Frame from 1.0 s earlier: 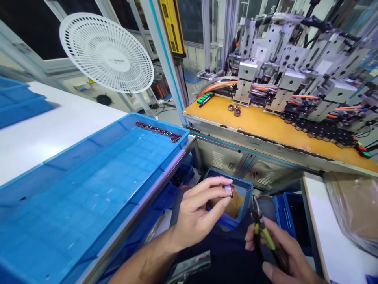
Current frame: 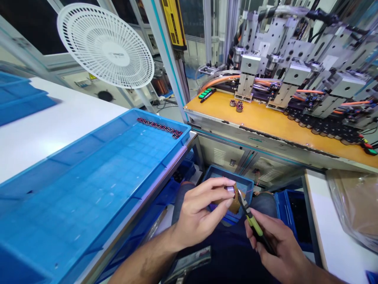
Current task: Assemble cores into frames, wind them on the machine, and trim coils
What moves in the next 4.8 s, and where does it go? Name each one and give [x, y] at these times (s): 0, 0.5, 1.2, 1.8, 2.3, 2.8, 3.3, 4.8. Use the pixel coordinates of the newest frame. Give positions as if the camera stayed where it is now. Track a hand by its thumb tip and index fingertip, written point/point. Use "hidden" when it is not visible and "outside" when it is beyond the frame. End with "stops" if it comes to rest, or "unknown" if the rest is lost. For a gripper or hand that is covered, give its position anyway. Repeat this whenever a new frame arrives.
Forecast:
green-handled cutting pliers: [252, 220] [260, 224] [254, 224] [253, 226] [259, 213] [269, 114] stops
red wire-wound stator coil: [231, 191] [231, 197] [231, 200] [230, 200] [227, 197] [192, 207] [158, 138] hidden
left hand: [227, 201]/[235, 197] [228, 207]/[215, 200] [228, 210]/[218, 198] [226, 210]/[216, 199] [223, 207]/[225, 191] [189, 206]/[196, 199] [163, 135]/[163, 134] unknown
right hand: [250, 241]/[242, 209] [270, 263]/[255, 216] [262, 259]/[244, 221] [264, 262]/[255, 214] [262, 237]/[251, 206] [268, 120]/[270, 114] [266, 120]/[269, 117] [261, 123]/[267, 123]

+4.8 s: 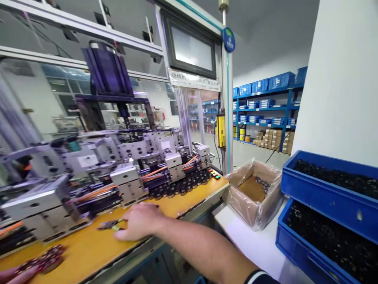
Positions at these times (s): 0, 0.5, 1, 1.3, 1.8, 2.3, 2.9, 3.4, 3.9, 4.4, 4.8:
right hand: [110, 242]/[127, 227] [108, 242]/[126, 227] outside/[55, 272] unknown

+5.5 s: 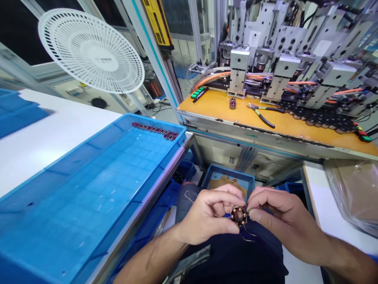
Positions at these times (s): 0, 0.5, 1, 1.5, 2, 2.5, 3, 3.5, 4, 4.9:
copper wire-wound stator coil: [239, 215] [237, 221] [238, 224] [243, 213] [242, 200] [240, 222] [240, 204] [241, 205] [243, 222] [244, 207]
left hand: [240, 238]/[245, 206] [239, 248]/[241, 216] [235, 247]/[246, 218] [246, 233]/[247, 206] [238, 216]/[238, 202] [233, 230]/[243, 220] [232, 255]/[223, 213] [235, 218]/[241, 204] [226, 214]/[242, 205] [236, 214]/[244, 208]
right hand: [249, 211]/[249, 222] [253, 227]/[253, 233] [253, 231]/[247, 228] [256, 209]/[251, 214] [255, 204]/[250, 211] [255, 219]/[250, 230] [259, 205]/[254, 203] [254, 214]/[253, 213] [259, 217]/[257, 223] [258, 212]/[254, 214]

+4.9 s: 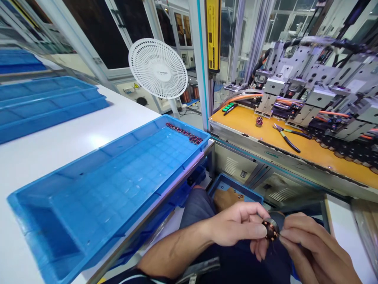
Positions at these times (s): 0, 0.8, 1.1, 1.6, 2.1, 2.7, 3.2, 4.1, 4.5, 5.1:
green-handled cutting pliers: [287, 136] [287, 136] [287, 136] [287, 136] [287, 136] [287, 136] [287, 132] [267, 241] [263, 239] [265, 233]
copper wire-wound stator coil: [270, 229] [267, 214] [268, 216] [275, 211] [270, 216] [264, 218] [257, 209] [250, 198] [249, 202] [249, 204]
left hand: [266, 233]/[268, 230] [268, 229]/[269, 217] [270, 236]/[268, 218] [270, 233]/[272, 207] [275, 227]/[277, 212] [264, 225]/[275, 219] [252, 219]/[264, 218] [246, 209]/[256, 205] [245, 213]/[255, 208] [245, 214]/[254, 211]
right hand: [284, 238]/[282, 238] [276, 226]/[273, 239] [270, 228]/[258, 218] [277, 217]/[280, 216] [281, 227]/[279, 228] [293, 232]/[275, 222] [286, 139]/[293, 129] [272, 268]/[268, 228] [266, 262]/[262, 221] [265, 252]/[257, 219]

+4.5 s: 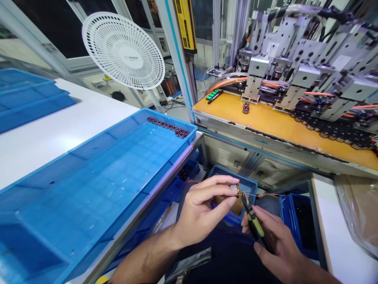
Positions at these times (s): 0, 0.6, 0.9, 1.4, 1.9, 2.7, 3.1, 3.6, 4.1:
green-handled cutting pliers: [253, 222] [254, 216] [263, 218] [258, 226] [257, 225] [282, 118] [271, 115] stops
copper wire-wound stator coil: [234, 190] [235, 192] [234, 195] [235, 196] [233, 196] [199, 203] [147, 151] [170, 132] [168, 126]
left hand: [231, 201]/[239, 195] [231, 202]/[239, 198] [231, 206]/[225, 200] [228, 207]/[222, 196] [227, 206]/[222, 196] [199, 206]/[201, 195] [154, 149]/[152, 147] [173, 130]/[172, 128] [175, 124]/[170, 119]
right hand: [256, 243]/[250, 207] [254, 234]/[245, 205] [267, 242]/[259, 206] [266, 258]/[260, 215] [264, 257]/[254, 212] [282, 130]/[283, 116] [271, 123]/[276, 118] [271, 120]/[276, 117] [270, 120]/[273, 117]

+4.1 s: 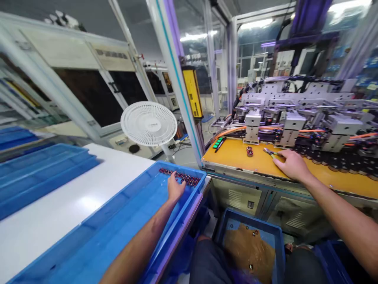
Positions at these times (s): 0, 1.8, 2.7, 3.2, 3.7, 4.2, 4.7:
green-handled cutting pliers: [274, 155] [279, 162] stops
red wire-wound stator coil: [250, 153] outside outside outside outside outside outside
left hand: [186, 174]/[181, 170] outside/[208, 275] outside/[240, 258] outside outside outside outside
right hand: [275, 159]/[276, 155] outside outside outside outside outside outside

